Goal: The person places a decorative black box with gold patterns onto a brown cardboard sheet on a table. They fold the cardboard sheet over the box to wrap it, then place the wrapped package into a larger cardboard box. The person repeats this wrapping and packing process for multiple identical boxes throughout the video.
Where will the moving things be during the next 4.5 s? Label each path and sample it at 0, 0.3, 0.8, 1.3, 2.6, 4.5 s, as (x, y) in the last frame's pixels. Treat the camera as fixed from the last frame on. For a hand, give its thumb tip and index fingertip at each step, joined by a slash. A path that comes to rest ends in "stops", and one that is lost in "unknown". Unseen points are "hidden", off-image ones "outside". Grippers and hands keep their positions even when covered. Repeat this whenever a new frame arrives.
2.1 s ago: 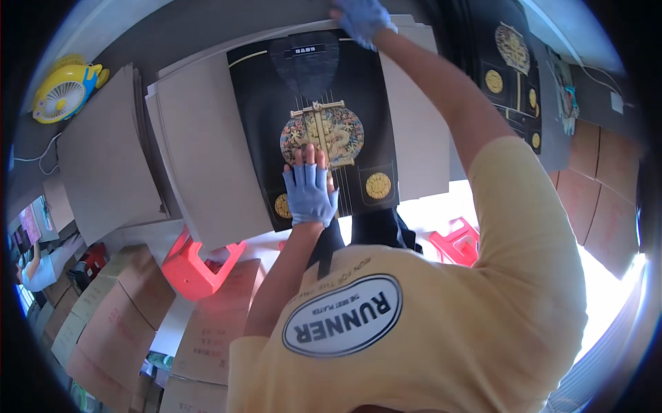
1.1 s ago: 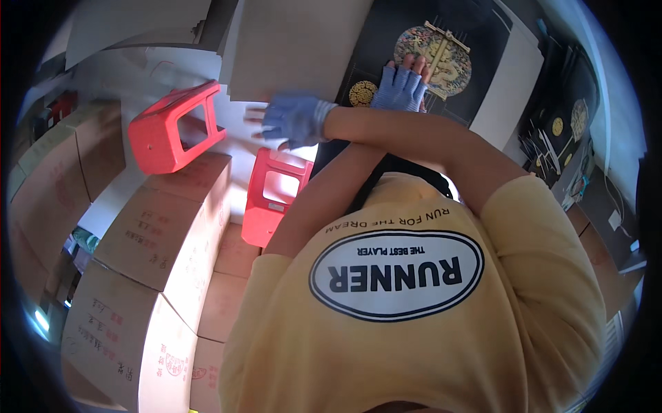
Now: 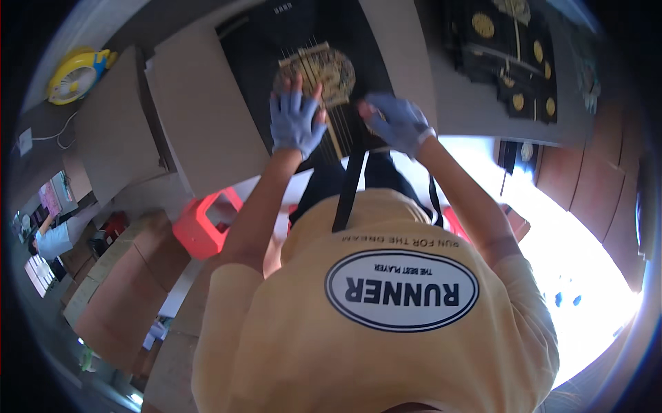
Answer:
black and gold folding cardboard sheet: (313, 77) (315, 78) (322, 82) (322, 78) (327, 90) (326, 84)
left hand: (322, 112)/(321, 85) (324, 114)/(321, 86) (332, 110)/(322, 83) (320, 92)/(311, 67) (295, 20)/(281, 2) (318, 94)/(303, 66)
right hand: (361, 113)/(364, 108) (307, 2)/outside (306, 12)/outside (294, 2)/outside (333, 108)/(329, 70) (362, 144)/(346, 115)

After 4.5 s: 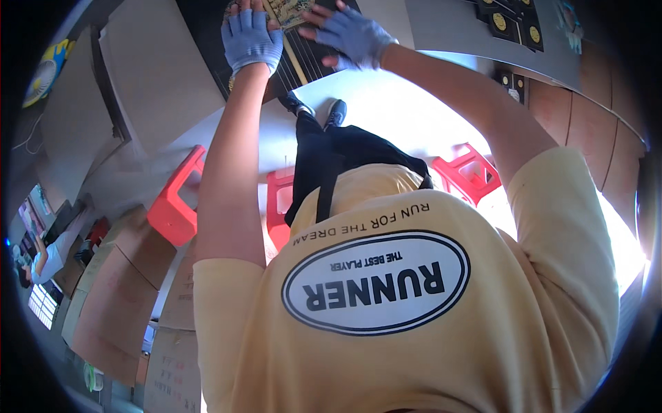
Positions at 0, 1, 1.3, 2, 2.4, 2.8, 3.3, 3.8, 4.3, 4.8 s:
black and gold folding cardboard sheet: (279, 12) (282, 20) outside outside outside outside stops
black and gold folding cardboard sheet: (165, 67) (165, 67) (165, 67) (165, 67) (165, 67) (249, 10) (251, 10) (267, 6) (271, 13) (278, 31)
left hand: (272, 25)/outside (280, 44)/(266, 20) outside outside outside (196, 92)/(189, 87) (151, 81)/(151, 86) outside (240, 5)/outside (235, 2)/outside
right hand: (328, 68)/(306, 39) (370, 86)/(364, 74) (420, 33)/(427, 10) (497, 18)/(499, 10) (431, 28)/(438, 14) outside outside outside (265, 8)/outside (261, 6)/outside

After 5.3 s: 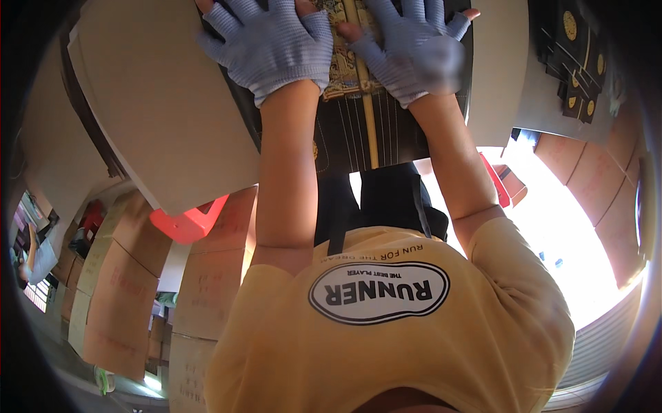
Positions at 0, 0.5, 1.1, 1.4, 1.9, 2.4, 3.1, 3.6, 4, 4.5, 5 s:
black and gold folding cardboard sheet: (346, 52) (335, 26) (326, 28) (347, 21) (359, 34) (353, 34) hidden hidden hidden hidden hidden
black and gold folding cardboard sheet: (171, 103) (171, 103) (171, 103) (171, 103) (171, 103) (171, 103) (171, 103) (305, 3) (314, 10) (314, 30) (321, 21)
left hand: (298, 5)/outside (343, 46)/(320, 4) (355, 77)/(338, 36) (366, 69)/(347, 28) (395, 95)/(365, 53) (390, 101)/(368, 62) (574, 45)/(577, 18) (438, 44)/(444, 29) (176, 113)/(166, 114) (119, 95)/(109, 80) outside
right hand: (348, 29)/outside (349, 27)/outside (390, 28)/outside (423, 156)/(410, 120) (159, 38)/(145, 13) (337, 207)/(345, 200) (575, 68)/(570, 60) (483, 40)/(496, 28) (522, 21)/(523, 22) unknown

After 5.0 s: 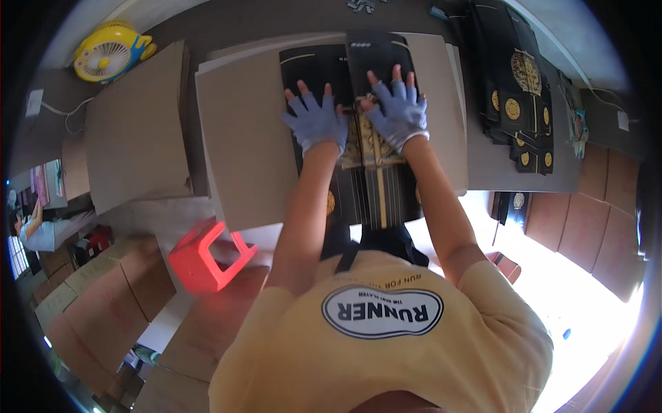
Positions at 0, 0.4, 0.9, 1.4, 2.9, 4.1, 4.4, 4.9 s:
black and gold folding cardboard sheet: (354, 129) (350, 132) (354, 150) (357, 154) (351, 138) (356, 136) stops
left hand: (337, 108)/(326, 85) (333, 114)/(327, 92) (332, 110)/(327, 88) (333, 109)/(327, 88) (378, 179)/(367, 157) (365, 176)/(361, 149) (363, 177)/(359, 149) (362, 165)/(364, 139)
right hand: (364, 105)/(372, 74) (349, 120)/(356, 92) (353, 114)/(360, 85) (359, 115)/(365, 89) (303, 218)/(291, 209) (379, 102)/(384, 72) (368, 39)/(372, 19) (397, 222)/(404, 198)

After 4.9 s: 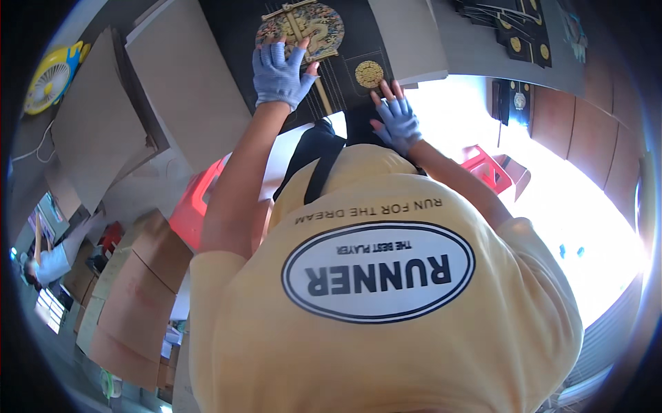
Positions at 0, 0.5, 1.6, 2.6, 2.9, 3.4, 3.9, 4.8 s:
black and gold folding cardboard sheet: (300, 36) (311, 47) outside outside stops
black and gold folding cardboard sheet: (186, 83) (186, 83) (186, 83) (283, 26) (296, 25) (309, 21) (306, 28) (315, 48)
left hand: (315, 64)/(308, 36) (319, 78)/(317, 49) outside (262, 87)/(255, 80) (202, 96)/(183, 101) (202, 37)/(189, 26) (270, 12)/(252, 1) (268, 18)/outside
right hand: (374, 118)/(374, 90) (391, 103)/(384, 98) (509, 28)/(508, 22) (409, 15)/(423, 5) outside outside (314, 18)/outside (309, 34)/(304, 0)

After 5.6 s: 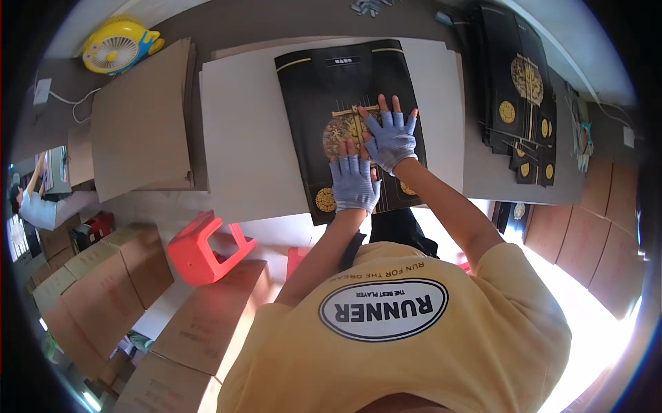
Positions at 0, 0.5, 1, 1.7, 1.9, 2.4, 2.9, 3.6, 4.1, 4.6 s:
black and gold folding cardboard sheet: (352, 132) (353, 135) (350, 139) (360, 143) (362, 140) (356, 136) (358, 139) (361, 141) (365, 141) (362, 135)
left hand: (371, 170)/(360, 145) (385, 162)/(368, 136) (391, 157)/(373, 133) (369, 157)/(365, 137) (366, 157)/(363, 136) (368, 191)/(363, 136) (365, 197)/(360, 140) (363, 183)/(361, 131) (356, 185)/(357, 131) (361, 202)/(360, 146)
right hand: (365, 133)/(359, 107) (320, 73)/(323, 65) (272, 190)/(256, 178) (383, 181)/(386, 135) (383, 183)/(388, 139) (384, 170)/(380, 131) (355, 33)/(352, 14) (392, 206)/(388, 179) (413, 217)/(410, 202) (366, 43)/(366, 23)

